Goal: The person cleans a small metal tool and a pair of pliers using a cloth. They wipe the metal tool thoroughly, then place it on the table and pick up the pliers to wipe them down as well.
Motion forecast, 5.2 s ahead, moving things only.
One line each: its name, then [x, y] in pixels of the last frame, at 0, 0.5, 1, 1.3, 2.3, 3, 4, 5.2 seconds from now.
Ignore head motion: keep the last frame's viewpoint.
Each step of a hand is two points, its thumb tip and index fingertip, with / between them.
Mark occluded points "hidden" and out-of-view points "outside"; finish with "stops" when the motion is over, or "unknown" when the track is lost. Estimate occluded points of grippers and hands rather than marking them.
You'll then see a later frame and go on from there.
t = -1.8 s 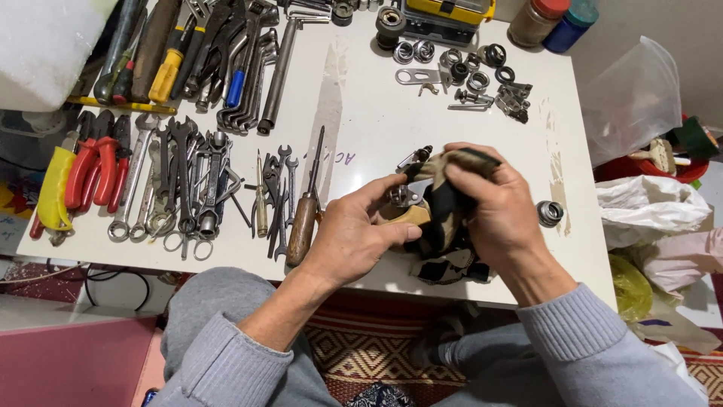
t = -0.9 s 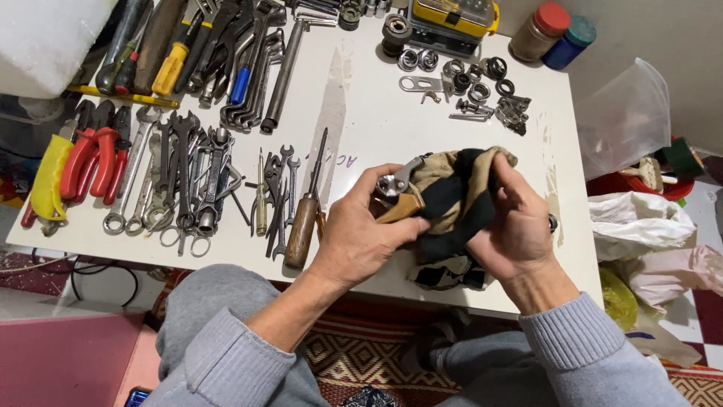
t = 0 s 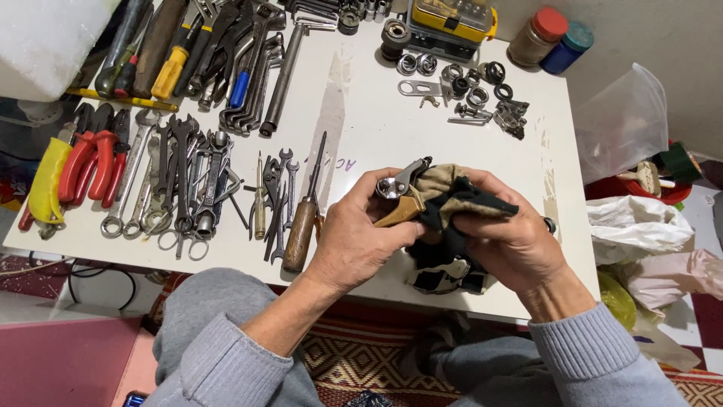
metal brake lever with tan handle: [398, 198] [404, 201] [402, 213] [418, 208] [395, 196] [400, 199] [391, 204] [399, 196]
stained black and tan cloth: [456, 201] [476, 164] [448, 195] [458, 180] [445, 194] [439, 208] [429, 210] [473, 192]
left hand: [420, 231]/[403, 175] [420, 230]/[410, 179] [425, 242]/[411, 179] [421, 234]/[420, 188] [401, 219]/[397, 176] [401, 216]/[405, 183] [399, 218]/[407, 190] [412, 220]/[402, 170]
right hand: [453, 221]/[443, 169] [498, 183]/[505, 131] [431, 189]/[440, 164] [455, 181]/[463, 157] [442, 188]/[445, 163] [420, 199]/[431, 187] [421, 206]/[422, 189] [481, 180]/[477, 155]

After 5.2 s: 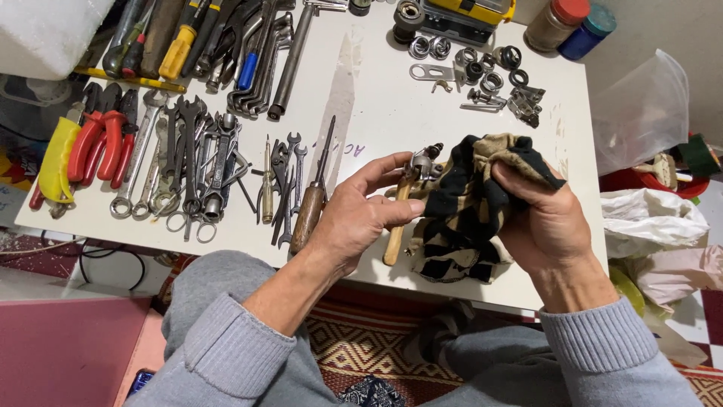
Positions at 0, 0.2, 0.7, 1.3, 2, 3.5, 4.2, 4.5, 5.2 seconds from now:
metal brake lever with tan handle: [409, 184] [409, 184] [413, 181] [411, 185] [402, 190] [420, 205] [416, 192] [420, 195] [419, 202]
stained black and tan cloth: [486, 181] [485, 181] [485, 181] [487, 178] [450, 208] [460, 208] [458, 206] [458, 203] [489, 206]
left hand: [422, 209]/[412, 157] [425, 212]/[414, 157] [421, 199]/[415, 156] [413, 194]/[410, 159] [416, 195]/[415, 167] [426, 218]/[430, 182] [421, 203]/[420, 176] [431, 204]/[429, 175] [431, 211]/[421, 196]
right hand: [496, 169]/[492, 143] [488, 173]/[484, 145] [484, 176]/[481, 150] [490, 174]/[487, 146] [443, 220]/[428, 185] [440, 211]/[437, 165] [424, 212]/[433, 188] [419, 211]/[437, 189] [472, 207]/[477, 195]

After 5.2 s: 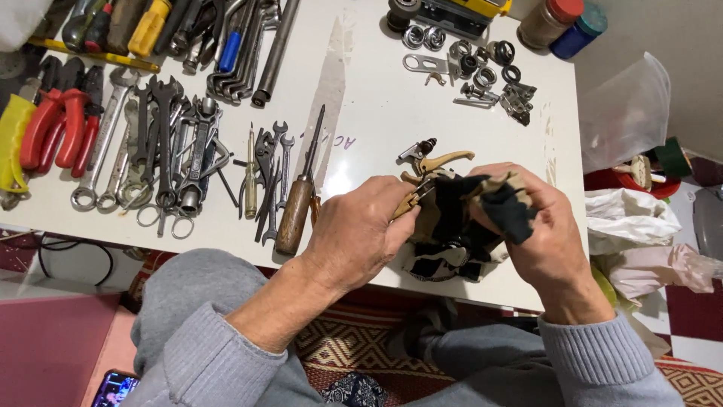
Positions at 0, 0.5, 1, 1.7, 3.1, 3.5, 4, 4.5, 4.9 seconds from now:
metal brake lever with tan handle: [411, 200] [407, 212] [405, 211] [408, 215] [406, 212] [406, 213] [411, 212] [407, 213] [413, 209]
stained black and tan cloth: [483, 206] [458, 219] [444, 221] [446, 217] [433, 214] [436, 214] [485, 207] [501, 206] [505, 203]
left hand: [423, 209]/[413, 193] [423, 218]/[415, 200] [412, 219]/[409, 199] [412, 222]/[413, 202] [412, 220]/[410, 200] [414, 221]/[411, 201] [416, 217]/[416, 199] [416, 221]/[390, 236] [427, 220]/[422, 229]
right hand: [466, 206]/[471, 195] [449, 215]/[431, 198] [426, 208]/[420, 203] [437, 206]/[427, 199] [430, 204]/[424, 194] [427, 204]/[425, 197] [481, 196]/[480, 177] [499, 189]/[525, 182] [507, 189]/[508, 173]

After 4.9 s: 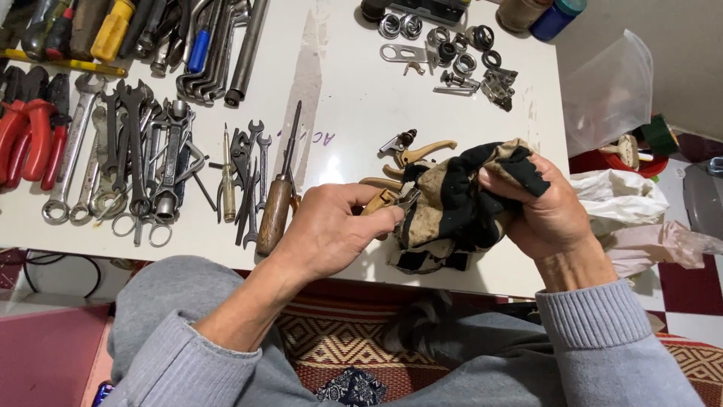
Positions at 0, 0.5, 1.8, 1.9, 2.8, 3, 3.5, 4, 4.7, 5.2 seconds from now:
metal brake lever with tan handle: [387, 201] [391, 199] [379, 185] [377, 185] [373, 181] [372, 178] [372, 183] [388, 185] [373, 188] [381, 185]
stained black and tan cloth: [469, 190] [482, 182] [547, 157] [536, 164] [515, 186] stops
black and cream striped cloth: [429, 257] [429, 257] [429, 257] [429, 257] [432, 215] [450, 206] [417, 198] [437, 200] [418, 206] [422, 209]
left hand: [402, 212]/[398, 222] [396, 213]/[387, 229] [391, 197]/[392, 195] [387, 200]/[384, 203] [385, 203]/[387, 170] [382, 201]/[387, 168] [400, 201]/[404, 177] [403, 209]/[410, 186] [383, 206]/[397, 191] [409, 201]/[401, 180]
right hand: [485, 176]/[485, 159] [492, 172]/[497, 165] [529, 148]/[546, 142] [528, 169]/[531, 148] [456, 209]/[463, 203] [497, 197]/[499, 198] [404, 211]/[406, 187] [429, 167]/[433, 164] [397, 175]/[395, 175] [410, 162]/[415, 189]

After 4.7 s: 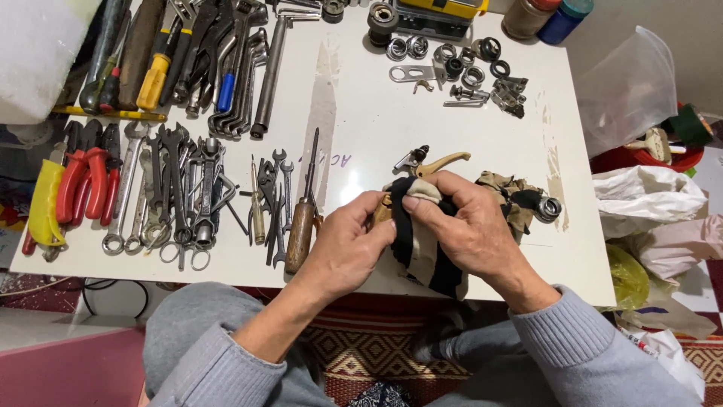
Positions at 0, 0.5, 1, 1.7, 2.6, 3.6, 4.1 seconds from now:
metal brake lever with tan handle: [384, 208] [391, 204] [386, 204] [380, 198] [384, 196] [395, 197] [405, 207]
black and cream striped cloth: [423, 226] [429, 228] [428, 233] [417, 239] [432, 194] [425, 213] [421, 205]
left hand: [394, 224]/[407, 209] [418, 218]/[412, 198] [409, 212]/[408, 185] [402, 199]/[394, 198] [390, 192]/[392, 198] [378, 180]/[393, 197] [396, 194]/[409, 205]
right hand: [405, 195]/[404, 194] [418, 181]/[425, 205] [401, 204]/[406, 218] [416, 188]/[417, 207] [477, 151]/[471, 176] [445, 183]/[439, 158] [420, 183]/[429, 169]

